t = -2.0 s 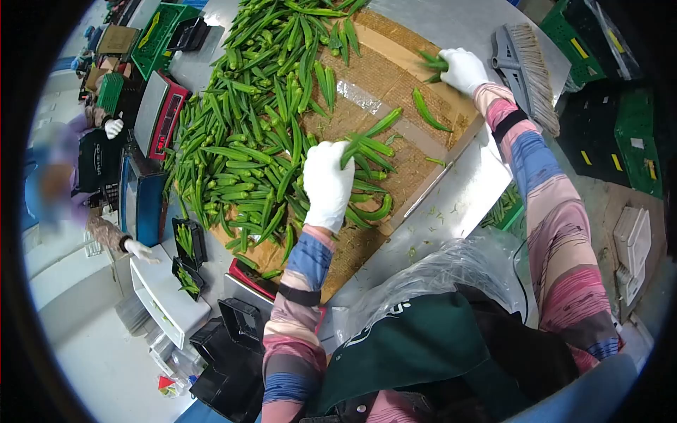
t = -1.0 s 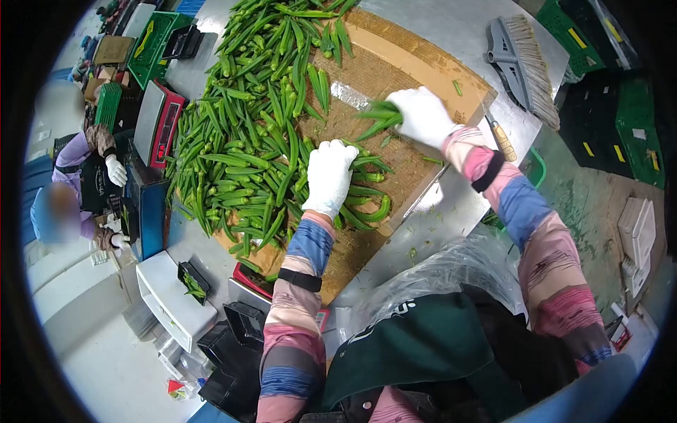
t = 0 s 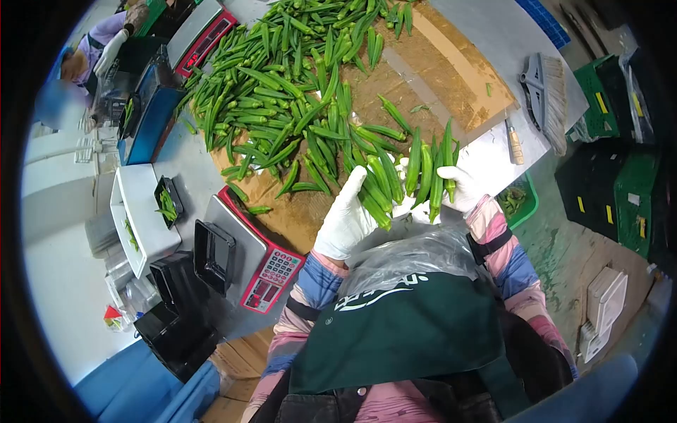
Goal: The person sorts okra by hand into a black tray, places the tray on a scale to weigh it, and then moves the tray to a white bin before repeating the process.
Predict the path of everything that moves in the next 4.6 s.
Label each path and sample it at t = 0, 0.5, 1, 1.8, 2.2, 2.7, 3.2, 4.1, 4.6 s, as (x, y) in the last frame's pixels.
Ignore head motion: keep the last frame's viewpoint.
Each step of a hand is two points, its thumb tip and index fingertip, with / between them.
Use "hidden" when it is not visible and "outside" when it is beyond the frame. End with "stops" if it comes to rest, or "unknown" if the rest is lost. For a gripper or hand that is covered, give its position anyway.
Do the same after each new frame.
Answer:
bunch of green okra: (379, 190) (373, 218) (328, 240) (333, 263) (338, 266) (300, 268) (205, 260) (200, 281) (200, 281)
single okra pod: hidden hidden hidden hidden (334, 260) (422, 248) hidden hidden hidden
a few okra pods: hidden hidden hidden hidden hidden (358, 153) (396, 120) (286, 253) (210, 253)
left hand: (360, 167)/(393, 159) (351, 209)/(372, 186) (297, 239)/(333, 201) (301, 261)/(350, 235) (306, 260)/(353, 237) (264, 266)/(307, 234) (212, 267)/(199, 250) (289, 268)/(288, 241) (207, 274)/(196, 267)
right hand: (436, 170)/(414, 159) (370, 220)/(377, 191) (346, 249)/(336, 232) (353, 207)/(352, 205) (325, 252)/(327, 237) (409, 228)/(412, 218) (409, 145)/(412, 130) (311, 267)/(302, 253) (314, 268)/(307, 259)

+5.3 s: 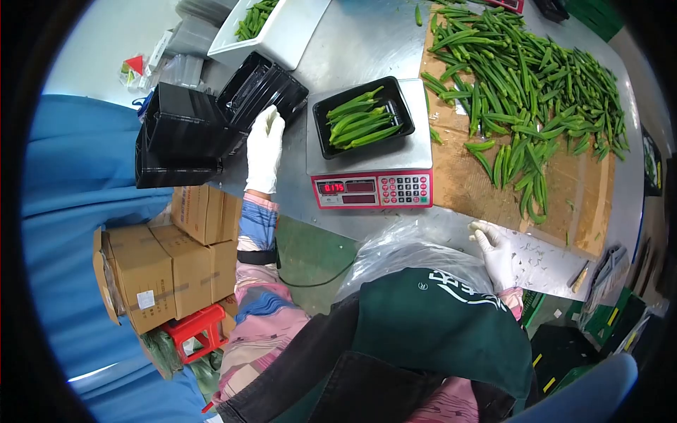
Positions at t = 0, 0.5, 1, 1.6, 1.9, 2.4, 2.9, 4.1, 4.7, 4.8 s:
black plastic tray: (363, 117) (365, 117) (362, 46) (365, 36) stops
black plastic tray: (256, 91) (256, 91) (256, 91) (256, 91) (253, 88) (354, 114) (341, 114) stops
bunch of green okra: (360, 122) (359, 119) (358, 46) (364, 35) stops
curved okra pod: hidden hidden hidden (535, 215) (535, 215) (535, 215) (557, 255) hidden hidden hidden
heap of okra pods: hidden hidden hidden hidden hidden hidden hidden (601, 106) (585, 85) (584, 87)
left hand: (280, 119)/(274, 108) (330, 138)/(332, 137) (339, 56)/(342, 57) (254, 89)/(256, 94) (237, 81)/(239, 82) (370, 136)/(373, 129) (520, 150)/(516, 145) (549, 90)/(544, 78) (577, 84)/(561, 61) (571, 91)/(559, 67)
right hand: (476, 233)/(473, 225) (459, 230)/(458, 224) (460, 228)/(460, 222) (454, 229)/(457, 223) (460, 231)/(463, 224) (494, 227)/(492, 224) (550, 259)/(560, 255) (590, 214)/(600, 207) (579, 97)/(592, 93) (577, 98)/(591, 93)

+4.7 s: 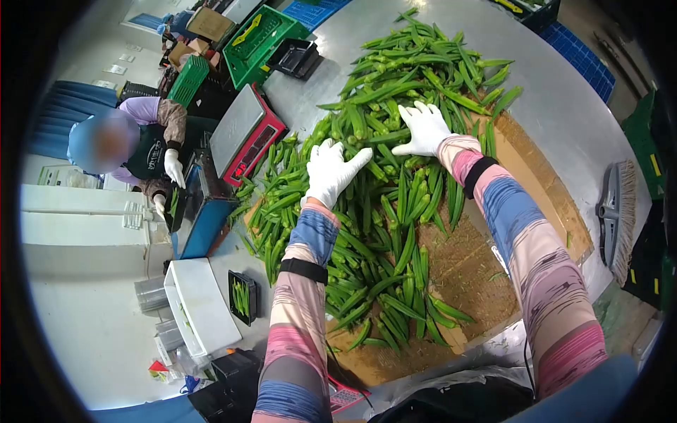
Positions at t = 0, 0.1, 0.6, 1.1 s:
heap of okra pods: (379, 135) (380, 141) (408, 284) (429, 376)
left hand: (370, 154)/(339, 143) (375, 171)/(345, 153) (405, 308)/(400, 277) (426, 395)/(432, 376)
right hand: (394, 149)/(403, 106) (395, 153)/(402, 109) (428, 288)/(404, 251) (467, 365)/(443, 357)

